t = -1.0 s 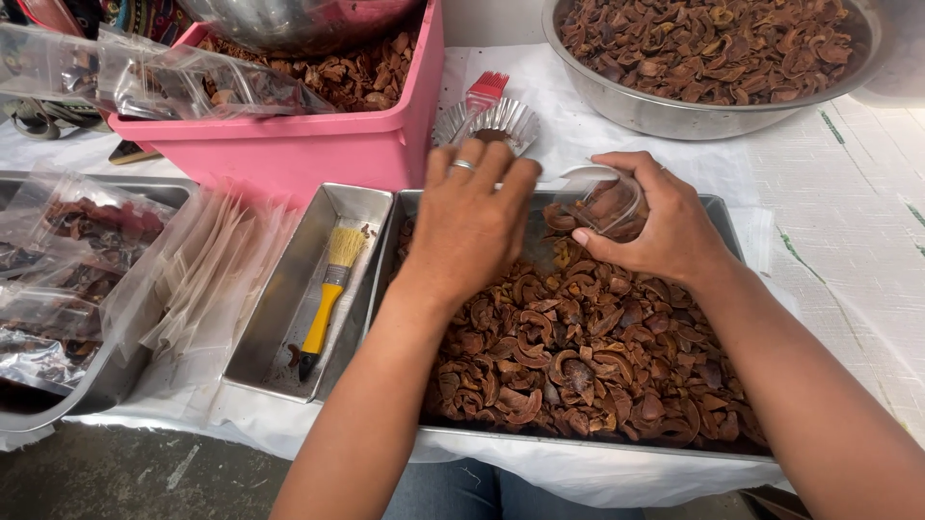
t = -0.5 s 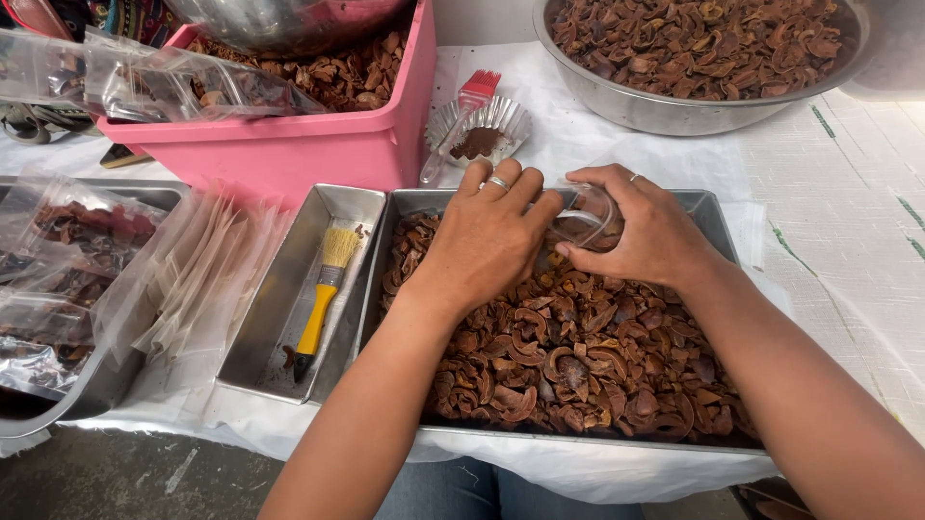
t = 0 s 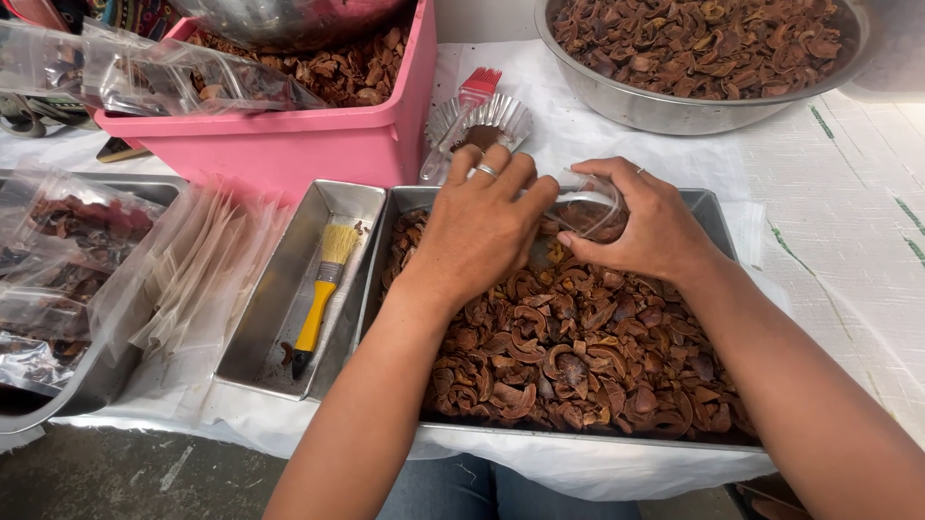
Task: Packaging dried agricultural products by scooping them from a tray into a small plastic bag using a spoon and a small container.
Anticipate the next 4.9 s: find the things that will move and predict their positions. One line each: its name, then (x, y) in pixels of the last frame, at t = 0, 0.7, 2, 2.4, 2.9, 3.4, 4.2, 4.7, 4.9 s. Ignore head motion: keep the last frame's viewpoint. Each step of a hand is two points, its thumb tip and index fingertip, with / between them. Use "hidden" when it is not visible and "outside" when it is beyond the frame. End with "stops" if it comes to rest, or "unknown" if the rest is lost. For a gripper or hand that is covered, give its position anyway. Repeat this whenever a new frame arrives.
white plastic spoon: hidden (504, 222) (544, 124) (613, 171) (570, 226) outside (209, 118) (258, 262) (259, 277)
clear plastic bag of dried brown pieces: (588, 211) (585, 210) (687, 185) (638, 200) (582, 204) (316, 6) (277, 48) stops
left hand: (539, 198)/(544, 195) (475, 209)/(463, 213) (508, 156)/(496, 144) (607, 231)/(587, 152) (564, 189)/(537, 213) outside (201, 143)/(174, 133) (233, 278)/(212, 289) (253, 289)/(209, 298)
right hand: (568, 243)/(578, 169) (559, 258)/(571, 170) (724, 123)/(695, 102) (649, 196)/(661, 83) (625, 246)/(605, 105) (661, 173)/(653, 87) (653, 160)/(653, 89) (641, 167)/(641, 96) (642, 166)/(639, 95)

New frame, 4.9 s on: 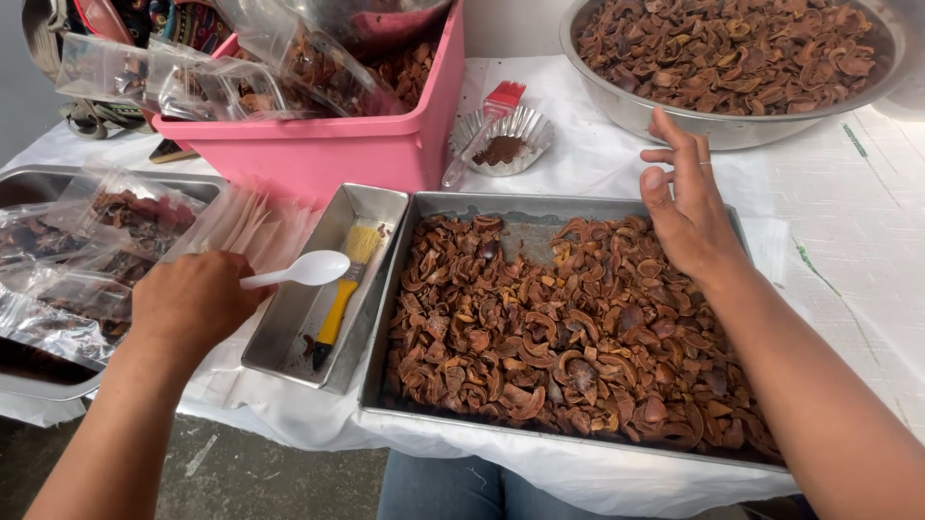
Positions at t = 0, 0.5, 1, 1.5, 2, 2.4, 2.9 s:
white plastic spoon: (291, 273) (288, 268) (218, 226) (465, 133) (508, 110) (513, 114) (578, 163)
empty clear zip bag: hidden (230, 261) (229, 259) (504, 217) (584, 183) (566, 214) (602, 195)
left hand: (285, 283)/(245, 290) (209, 278)/(214, 287) (189, 234)/(169, 232) (463, 169)/(468, 167) (545, 158)/(544, 150) (543, 149)/(560, 160) (583, 190)/(611, 215)
right hand: (659, 177)/(660, 110) (654, 177)/(654, 115) (662, 175)/(652, 114) (562, 315)/(606, 159) (656, 185)/(610, 130) (551, 281)/(559, 174) (566, 290)/(635, 137)

